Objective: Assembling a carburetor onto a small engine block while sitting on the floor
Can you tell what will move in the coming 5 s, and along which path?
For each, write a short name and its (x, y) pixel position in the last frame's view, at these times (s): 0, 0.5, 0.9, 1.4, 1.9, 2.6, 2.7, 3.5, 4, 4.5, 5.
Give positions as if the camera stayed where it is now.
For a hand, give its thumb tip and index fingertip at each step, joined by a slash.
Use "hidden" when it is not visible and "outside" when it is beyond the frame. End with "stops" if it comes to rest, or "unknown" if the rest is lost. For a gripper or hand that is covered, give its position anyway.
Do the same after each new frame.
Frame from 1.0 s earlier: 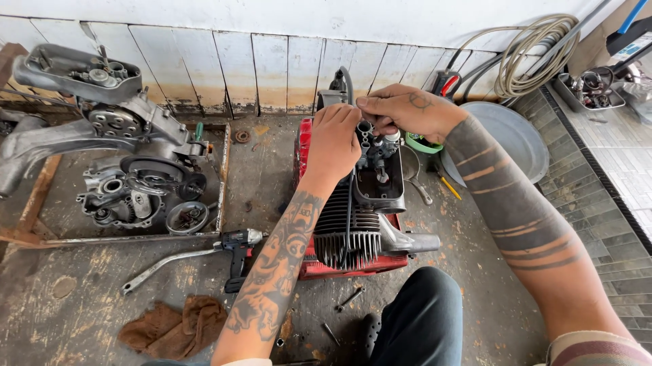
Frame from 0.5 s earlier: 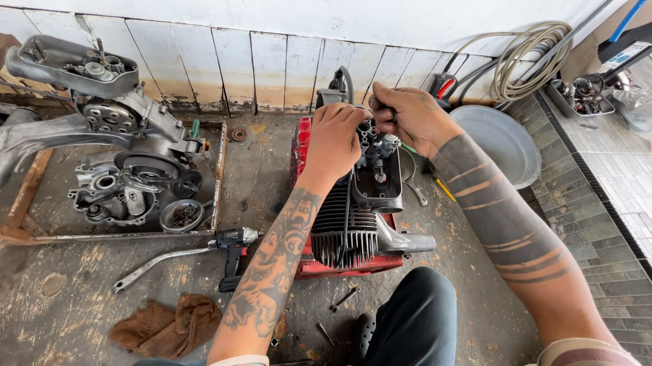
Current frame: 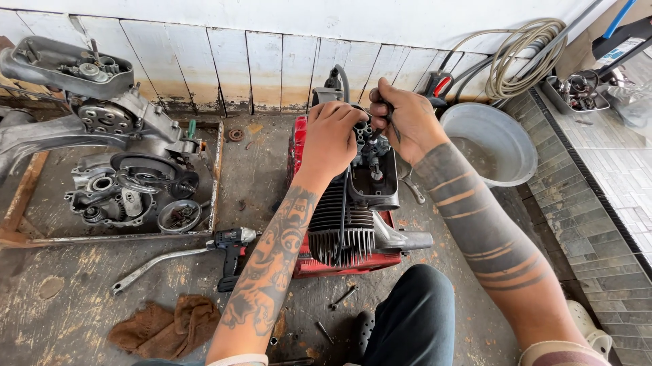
short black rubber hose: (391, 120) (392, 123) (391, 135) (390, 150) (390, 139) (377, 136) (378, 136) (375, 134) (374, 133) (376, 131) (455, 114)
left hand: (347, 129)/(366, 118) (372, 139)/(371, 132) (376, 143)/(376, 138) (374, 150)/(376, 155) (378, 139)/(375, 136) (376, 141)/(377, 135) (376, 140)/(378, 134) (377, 140)/(377, 133) (380, 138)/(378, 133) (380, 137)/(378, 132) (381, 143)/(387, 121)
right hand: (380, 76)/(372, 97) (384, 80)/(374, 91) (370, 143)/(362, 101) (362, 135)/(386, 132) (369, 113)/(387, 123) (372, 102)/(388, 120) (373, 102)/(388, 120) (378, 93)/(388, 114) (383, 91)/(389, 114) (383, 103)/(388, 115) (473, 82)/(481, 98)

